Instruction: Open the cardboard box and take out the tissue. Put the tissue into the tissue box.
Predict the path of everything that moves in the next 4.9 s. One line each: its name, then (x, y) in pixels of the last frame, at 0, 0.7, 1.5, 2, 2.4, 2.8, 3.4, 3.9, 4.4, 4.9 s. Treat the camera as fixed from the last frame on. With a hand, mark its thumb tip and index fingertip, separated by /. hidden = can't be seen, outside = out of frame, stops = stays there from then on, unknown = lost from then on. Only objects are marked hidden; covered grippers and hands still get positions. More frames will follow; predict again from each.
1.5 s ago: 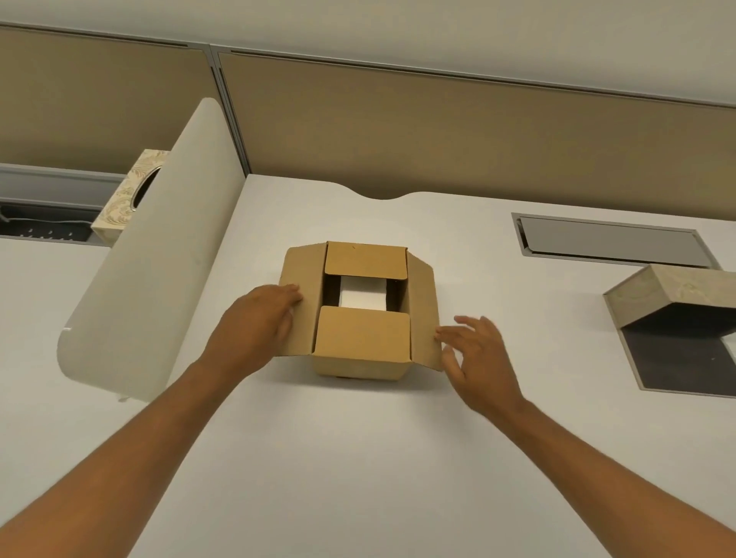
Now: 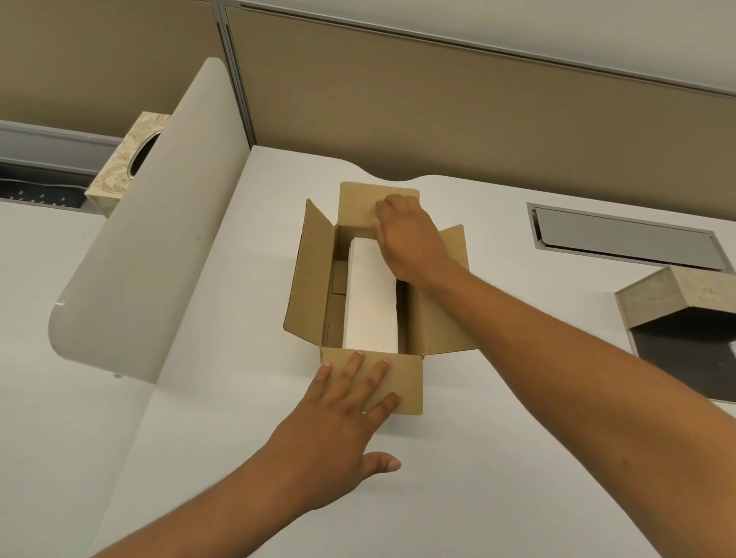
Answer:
brown cardboard box: (374, 301) (378, 296) (380, 291) (363, 285) stops
stack of white tissues: (371, 297) (372, 301) (376, 303) (414, 262) (723, 343) outside outside outside outside outside
left hand: (400, 454)/(401, 386) (354, 398)/(379, 361) (353, 388)/(375, 354) (326, 316)/(315, 325) (490, 258)/(503, 269) (730, 413)/(680, 391) outside/(706, 394) (729, 458)/(711, 379) (717, 477)/(703, 426) (719, 485)/(708, 414)
right hand: (381, 222)/(383, 216) (364, 284)/(377, 289) (361, 278)/(379, 278) (399, 214)/(413, 222) (598, 240)/(588, 254) outside outside outside outside outside

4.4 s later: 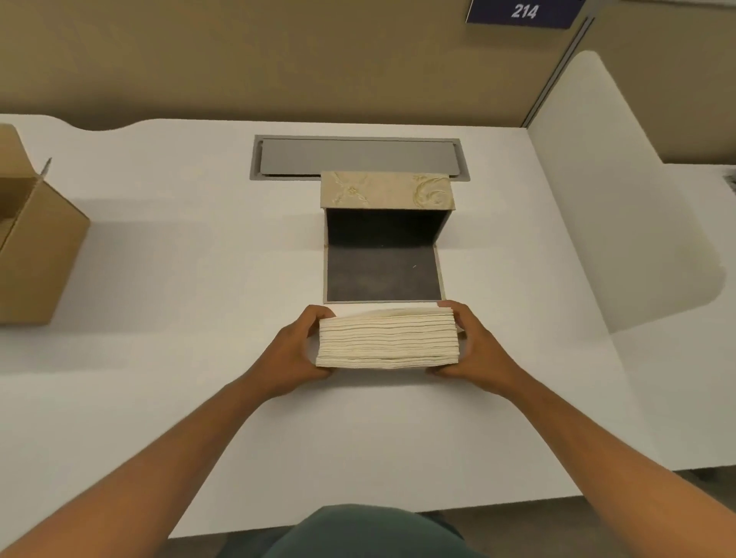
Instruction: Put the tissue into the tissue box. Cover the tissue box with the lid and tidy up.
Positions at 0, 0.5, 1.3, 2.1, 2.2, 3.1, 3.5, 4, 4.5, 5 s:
stack of white tissues: (388, 338) (404, 345) (410, 342) (402, 248) (399, 248) (400, 254) (401, 253) (403, 255) (417, 255) (404, 255)
beige patterned tissue box with hinged lid: (385, 228) (385, 228) (385, 228) (385, 228) (385, 228) (385, 228) (385, 228) (385, 228) (385, 228) (384, 204)
left hand: (339, 370)/(335, 323) (343, 377)/(338, 311) (341, 370)/(340, 328) (343, 251)/(330, 259) (343, 252)/(329, 257) (329, 260)/(331, 260) (328, 258)/(335, 261) (328, 259)/(337, 269) (353, 258)/(350, 241) (391, 285)/(396, 256)
right hand: (430, 373)/(436, 309) (437, 372)/(437, 314) (440, 363)/(435, 326) (425, 249)/(433, 258) (423, 248)/(430, 259) (431, 250)/(436, 257) (430, 250)/(435, 261) (430, 251)/(434, 262) (458, 227)/(478, 220) (391, 225)/(382, 165)

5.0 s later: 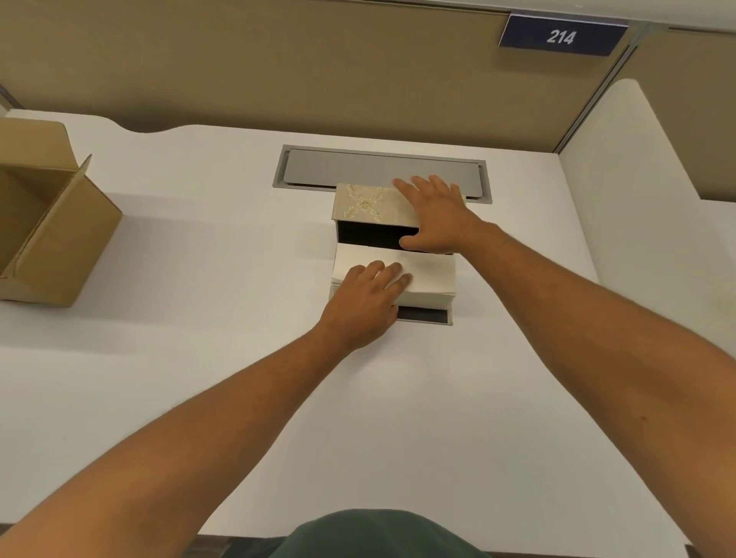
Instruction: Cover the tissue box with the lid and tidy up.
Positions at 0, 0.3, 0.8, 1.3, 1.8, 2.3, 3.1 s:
stack of white tissues: (393, 275) (391, 275) (395, 294) (400, 289) stops
beige patterned tissue box with hinged lid: (397, 221) (395, 226) (399, 250) (397, 254) (397, 271) (395, 276) (398, 264)
left hand: (394, 302)/(403, 274) (387, 303)/(400, 275) (393, 311)/(400, 275) (368, 299)/(374, 217) (359, 299)/(368, 248) (335, 304)/(368, 274) (390, 309)/(383, 264)
right hand: (400, 242)/(397, 182) (403, 247)/(399, 195) (398, 277)/(404, 225) (408, 299)/(420, 218) (416, 310)/(421, 255) (437, 307)/(416, 282) (397, 311)/(412, 268)

